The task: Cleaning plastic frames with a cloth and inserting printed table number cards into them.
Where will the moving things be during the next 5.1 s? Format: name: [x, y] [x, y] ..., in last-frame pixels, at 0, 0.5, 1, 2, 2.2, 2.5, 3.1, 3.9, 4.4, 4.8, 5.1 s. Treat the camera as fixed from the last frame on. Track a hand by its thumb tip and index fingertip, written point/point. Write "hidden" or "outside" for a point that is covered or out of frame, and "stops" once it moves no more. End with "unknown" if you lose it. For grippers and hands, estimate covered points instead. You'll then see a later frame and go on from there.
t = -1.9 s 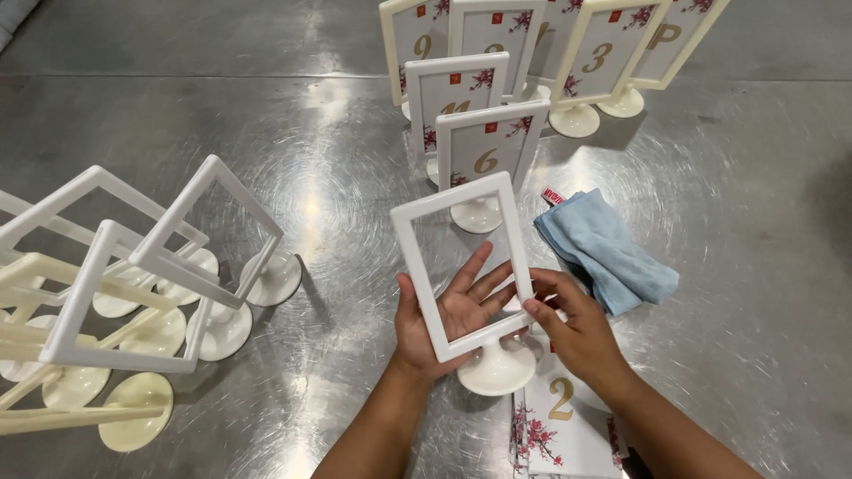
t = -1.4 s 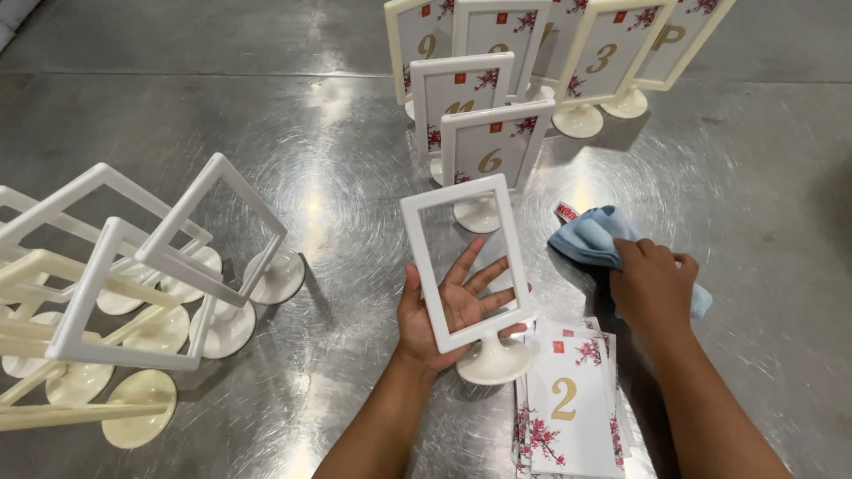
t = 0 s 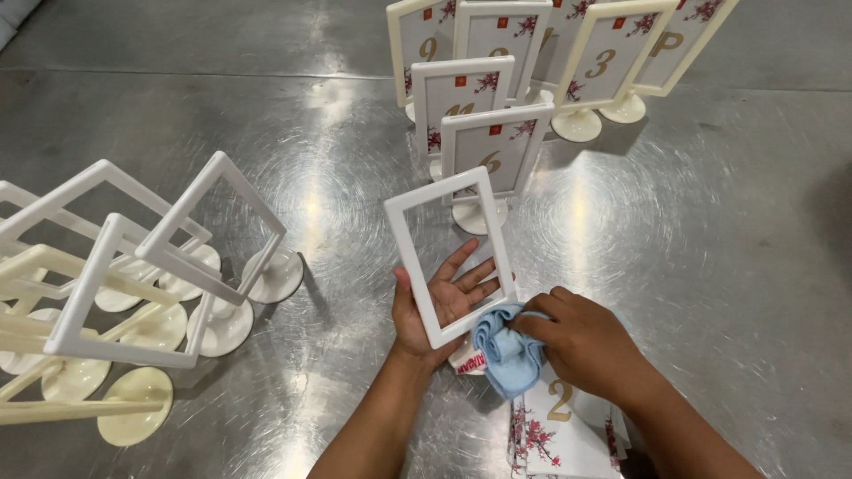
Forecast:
white plastic frame stand: [454, 266] [455, 267] [460, 271] [469, 272] [483, 282] [469, 276] [474, 279] [493, 306] [485, 338] [499, 309] [494, 296]
light blue cloth: [511, 349] [523, 329] [501, 326] [501, 322] [551, 269] [522, 300] [519, 300] [522, 241] [534, 256] [566, 229] [542, 224]
left hand: [394, 270]/[477, 243] [395, 267]/[477, 243] [400, 264]/[483, 249] [409, 263]/[487, 247] [419, 266]/[506, 258] [407, 263]/[493, 250] [413, 259]/[490, 267] [442, 275]/[509, 265] [480, 298]/[507, 269] [472, 303]/[509, 269] [452, 287]/[503, 265]
right hand: [537, 337]/[514, 325] [560, 326]/[528, 297] [520, 326]/[498, 318] [518, 322]/[498, 314] [593, 296]/[573, 261] [548, 319]/[523, 300] [546, 321]/[521, 300] [548, 265]/[538, 235] [557, 278]/[544, 251] [605, 250]/[584, 206] [569, 251]/[545, 219]

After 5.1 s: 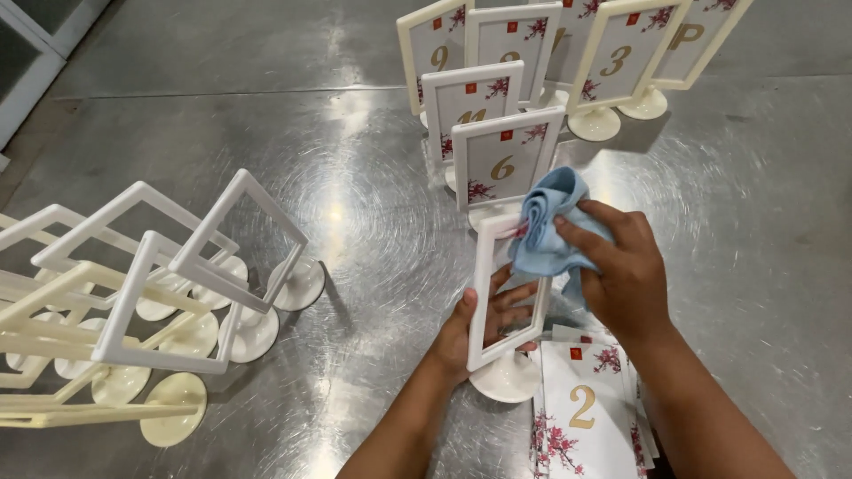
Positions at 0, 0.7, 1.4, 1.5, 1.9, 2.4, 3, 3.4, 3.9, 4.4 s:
white plastic frame stand: [510, 299] [494, 281] [508, 289] [501, 276] [503, 280] [471, 276] [474, 276] [486, 283] [508, 261] [515, 223]
light blue cloth: [554, 226] [467, 290] [485, 276] [473, 315] [482, 316] [512, 338] [591, 252] [632, 261] stops
left hand: [466, 292]/[519, 268] [447, 272]/[502, 262] [454, 278]/[518, 270] [451, 265]/[516, 259] [435, 271]/[512, 262] [415, 275]/[495, 247] [419, 286]/[496, 244] [433, 294]/[503, 253] [449, 261]/[469, 257] [485, 272]/[457, 234]
right hand: [583, 253]/[557, 222] [489, 317]/[464, 293] [503, 308]/[484, 284] [495, 339]/[469, 326] [509, 344]/[485, 315] [537, 357]/[515, 337] [615, 288]/[605, 249] [576, 298]/[572, 255] [548, 287]/[549, 275] [552, 250]/[552, 234]

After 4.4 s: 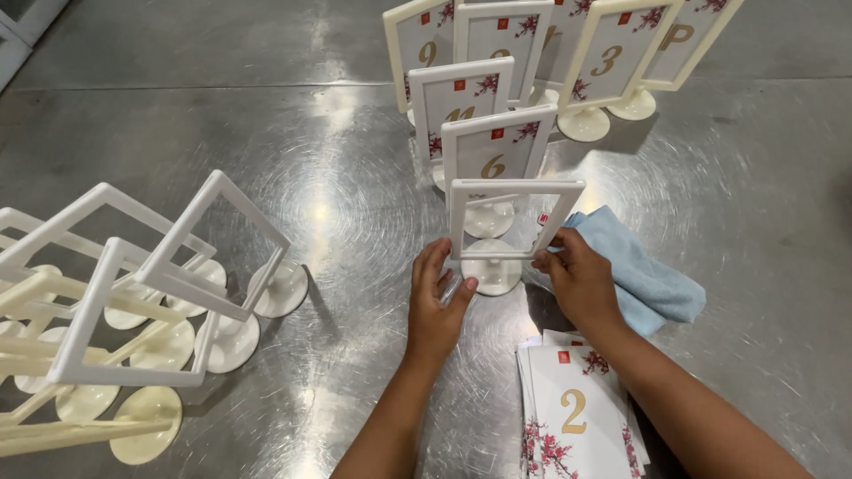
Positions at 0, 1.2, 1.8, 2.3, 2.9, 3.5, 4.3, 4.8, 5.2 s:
white plastic frame stand: [507, 228] [499, 204] stops
light blue cloth: [632, 270] [632, 270] [632, 270] [600, 247] [475, 298] [516, 273] [465, 328] [471, 344] [463, 386]
clear plastic sheet: hidden [558, 341] [525, 340] [488, 314] [478, 324] [493, 324] [467, 318] [461, 312] [451, 304]
left hand: [476, 277]/[447, 237] [553, 375]/[548, 314] [496, 312]/[561, 307] [454, 282]/[507, 258] [450, 294]/[498, 268] [456, 295]/[508, 272] [415, 284]/[480, 251] [414, 278]/[468, 244] [400, 274]/[455, 242]
right hand: [543, 254]/[543, 237] [568, 360]/[555, 313] [534, 314]/[525, 267] [611, 265]/[602, 235] [510, 341]/[471, 304] [548, 302]/[522, 259] [490, 346]/[457, 323] [495, 354]/[464, 334] [491, 389]/[452, 381]

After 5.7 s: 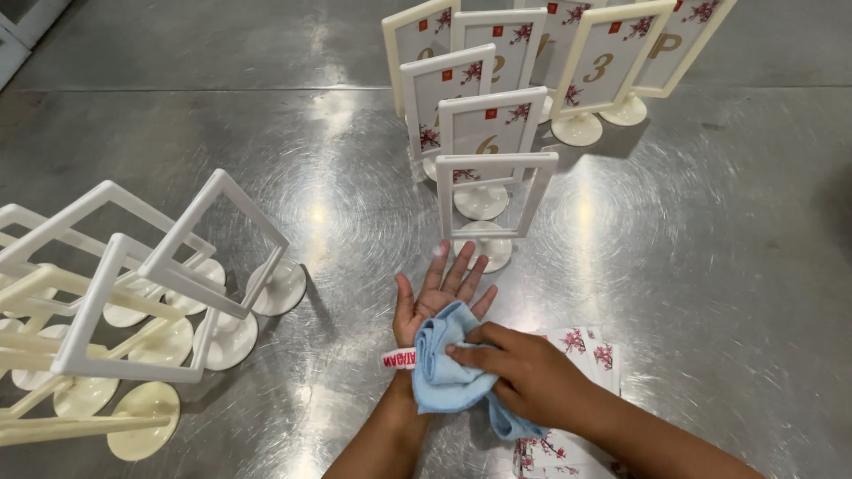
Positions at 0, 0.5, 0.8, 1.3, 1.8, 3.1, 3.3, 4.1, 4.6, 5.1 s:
light blue cloth: [455, 362] [463, 349] [509, 299] [512, 292] [483, 301] [486, 313] [498, 293] [462, 345] [464, 346] [461, 354]
clear plastic sheet: [446, 301] [455, 305] [468, 323] [482, 328] [475, 324] [474, 323] [475, 326] [461, 307] [448, 303] [445, 301]
left hand: [394, 273]/[449, 240] [407, 275]/[463, 245] [432, 281]/[486, 257] [448, 287]/[509, 275] [453, 290]/[505, 273] [448, 291]/[503, 273] [432, 288]/[497, 268] [412, 278]/[468, 248] [394, 274]/[448, 241] [390, 273]/[445, 239]
right hand: [485, 376]/[446, 354] [496, 363]/[459, 339] [543, 307]/[520, 269] [540, 302]/[531, 266] [508, 333]/[489, 295] [511, 339]/[492, 307] [522, 319]/[510, 284] [490, 370]/[471, 340] [489, 365]/[468, 338] [495, 374]/[464, 343]

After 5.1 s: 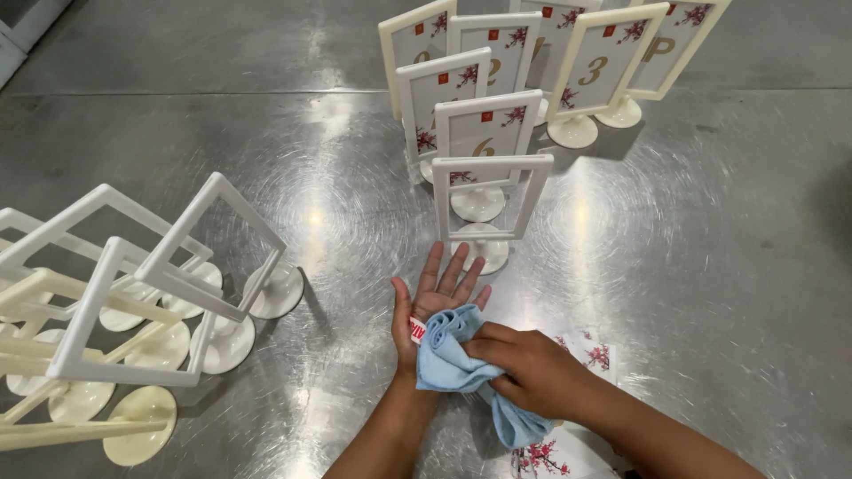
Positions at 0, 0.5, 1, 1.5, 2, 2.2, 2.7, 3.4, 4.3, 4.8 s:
light blue cloth: [459, 355] [608, 222] [604, 257] [604, 257] [584, 242] [585, 241] [519, 286] [478, 308] [472, 325] [483, 307]
clear plastic sheet: [443, 302] [478, 315] [486, 307] [479, 313] [460, 312] [463, 312] [478, 327] [477, 330] [471, 341] [478, 342]
left hand: [388, 274]/[443, 240] [432, 278]/[488, 256] [451, 280]/[473, 261] [448, 294]/[457, 249] [411, 283]/[460, 253] [415, 282]/[469, 256] [430, 291]/[482, 261] [466, 301]/[510, 282] [450, 296]/[497, 278] [467, 299]/[505, 274]
right hand: [493, 375]/[462, 344] [625, 253]/[633, 213] [539, 292]/[536, 261] [499, 349]/[481, 277] [578, 279]/[597, 246] [593, 280]/[595, 246] [544, 315]/[527, 248] [502, 350]/[470, 310] [497, 348]/[480, 330] [514, 339]/[496, 311]

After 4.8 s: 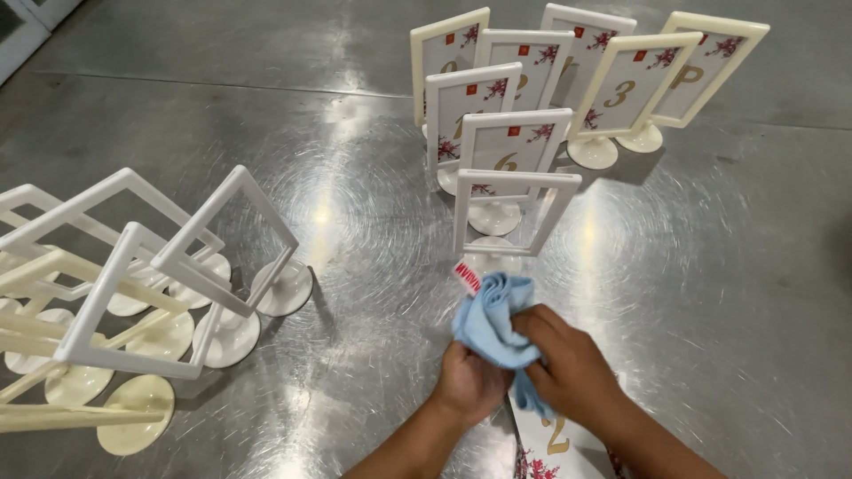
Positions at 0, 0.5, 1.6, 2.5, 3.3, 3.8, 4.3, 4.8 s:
light blue cloth: [497, 322] [522, 322] [497, 364] [554, 317] [495, 318] [484, 328] [473, 351] [483, 367]
clear plastic sheet: [485, 357] [496, 355] [494, 344] [506, 363] [492, 345] [483, 347] [478, 339] [479, 332]
left hand: [477, 311]/[516, 289] [467, 306]/[527, 291] [460, 301]/[519, 280] [472, 306]/[542, 303] [501, 328]/[523, 309] [477, 309]/[513, 298] [459, 301]/[498, 278] [447, 292]/[494, 265]
right hand: [523, 356]/[506, 326] [549, 364]/[533, 326] [528, 394]/[512, 362] [577, 350]/[584, 315] [518, 347]/[520, 316] [514, 363]/[503, 324] [499, 386]/[489, 351] [514, 393]/[500, 368]

